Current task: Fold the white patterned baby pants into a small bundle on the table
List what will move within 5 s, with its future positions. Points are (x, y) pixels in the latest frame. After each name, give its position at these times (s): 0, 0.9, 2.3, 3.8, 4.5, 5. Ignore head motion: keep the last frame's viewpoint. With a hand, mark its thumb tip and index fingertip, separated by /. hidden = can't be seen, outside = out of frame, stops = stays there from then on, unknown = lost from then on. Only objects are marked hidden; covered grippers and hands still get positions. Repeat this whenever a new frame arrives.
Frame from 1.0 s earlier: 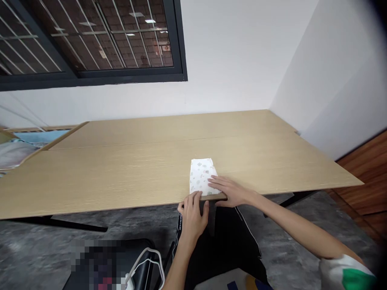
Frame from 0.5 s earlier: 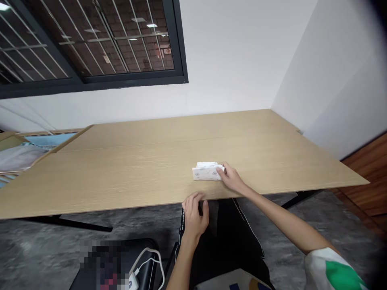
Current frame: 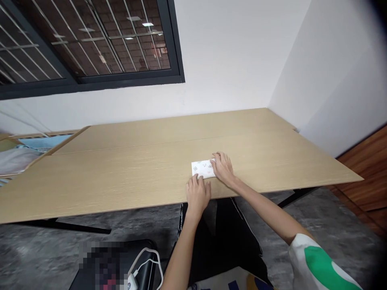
white patterned baby pants: (205, 169) (205, 169) (199, 169) (199, 169) (284, 220) (323, 255)
left hand: (207, 183)/(203, 175) (208, 178)/(202, 166) (206, 182)/(199, 172) (194, 175)/(187, 176) (271, 234)/(265, 227) outside/(329, 258)
right hand: (211, 162)/(210, 156) (212, 179)/(206, 164) (199, 164)/(192, 159) (201, 161)/(201, 157) (285, 206)/(283, 198) (322, 229)/(320, 221)

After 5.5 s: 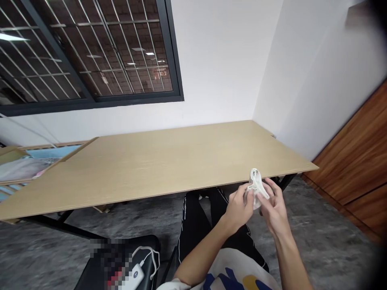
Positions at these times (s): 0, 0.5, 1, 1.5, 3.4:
white patterned baby pants: (256, 188) (227, 182) (207, 162) (202, 168) (203, 170)
left hand: (252, 193)/(254, 185) (206, 162)/(209, 161) (182, 145)/(183, 145) (185, 153)/(185, 154) unknown
right hand: (259, 193)/(265, 179) (247, 170)/(248, 166) (223, 144)/(222, 142) (211, 151)/(210, 151) (211, 153)/(209, 152)

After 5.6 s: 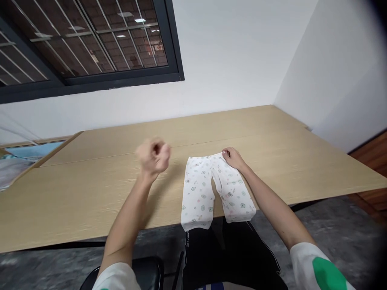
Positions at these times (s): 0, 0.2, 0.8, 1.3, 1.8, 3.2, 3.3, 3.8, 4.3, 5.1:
white patterned baby pants: (213, 179) (214, 179) (209, 174) (212, 170) (209, 168) (207, 169) (208, 169) (195, 183) stops
left hand: (171, 139)/(169, 141) (189, 152)/(181, 160) (188, 155)/(187, 157) (199, 161)/(197, 153) (194, 161)/(190, 151) (250, 204)/(245, 207) (239, 201)/(241, 207) (184, 217)/(190, 226) (191, 226)/(191, 218) (203, 229)/(201, 212)
right hand: (224, 153)/(222, 153) (224, 153)/(222, 153) (223, 149)/(221, 149) (222, 144)/(220, 145) (217, 145)/(219, 145) (215, 142)/(215, 140) (211, 139)/(212, 136) (192, 146)/(190, 141) (173, 172)/(169, 163) (183, 165)/(181, 158)

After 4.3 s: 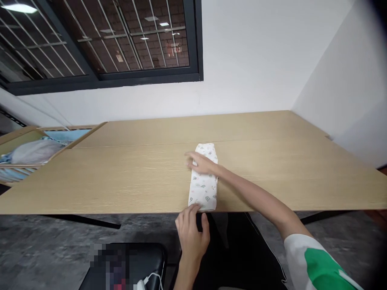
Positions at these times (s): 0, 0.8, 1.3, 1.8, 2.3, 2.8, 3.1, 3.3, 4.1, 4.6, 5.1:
white patterned baby pants: (204, 177) (204, 176) (217, 170) (223, 167) (224, 173) (227, 166) (223, 161) (222, 159) stops
left hand: (201, 215)/(201, 207) (210, 220)/(210, 204) (229, 209)/(227, 195) (228, 201)/(226, 191) (223, 215)/(228, 207) (220, 168)/(222, 164) (214, 147)/(216, 147) (214, 145)/(215, 145) (237, 181)/(228, 177) (236, 181)/(228, 167) (217, 172)/(218, 168)
right hand: (187, 164)/(183, 155) (195, 160)/(193, 153) (208, 153)/(205, 147) (217, 155)/(212, 148) (236, 212)/(232, 206) (238, 170)/(229, 168) (226, 146)/(221, 145) (224, 145)/(221, 145) (215, 169)/(207, 167) (214, 155)/(209, 149) (225, 154)/(223, 155)

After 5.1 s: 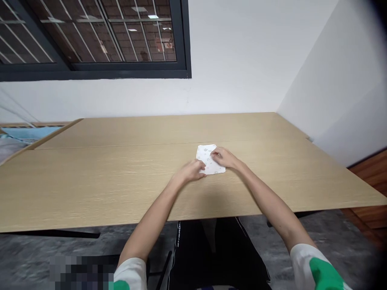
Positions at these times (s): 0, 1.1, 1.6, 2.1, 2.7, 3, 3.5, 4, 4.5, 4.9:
left hand: (204, 176)/(205, 171) (201, 156)/(198, 155) (210, 160)/(209, 148) (213, 164)/(207, 148) (211, 164)/(206, 150) (208, 161)/(205, 150) (203, 157)/(201, 150) (205, 164)/(197, 159) (207, 169)/(196, 161) (208, 168)/(198, 161)
right hand: (213, 156)/(210, 157) (218, 150)/(221, 145) (210, 154)/(207, 145) (209, 156)/(208, 148) (214, 157)/(213, 148) (217, 160)/(212, 148) (217, 147)/(221, 141) (215, 148)/(212, 140) (203, 165)/(197, 159) (208, 156)/(203, 150)

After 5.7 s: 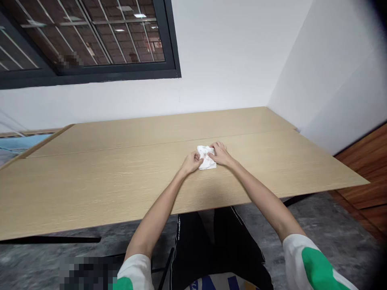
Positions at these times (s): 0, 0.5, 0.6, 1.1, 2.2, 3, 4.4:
white patterned baby pants: (206, 157) (302, 233) (321, 252) (311, 232) (269, 204) (207, 174) (207, 166)
left hand: (205, 160)/(200, 159) (242, 200)/(243, 199) (242, 201)/(243, 200) (326, 263)/(322, 231) (232, 180)/(230, 175) (181, 148)/(186, 149) (243, 200)/(238, 199)
right hand: (209, 153)/(210, 149) (308, 213)/(314, 209) (326, 222)/(333, 219) (312, 227)/(314, 215) (311, 192)/(314, 176) (224, 145)/(225, 146) (219, 141)/(219, 140)

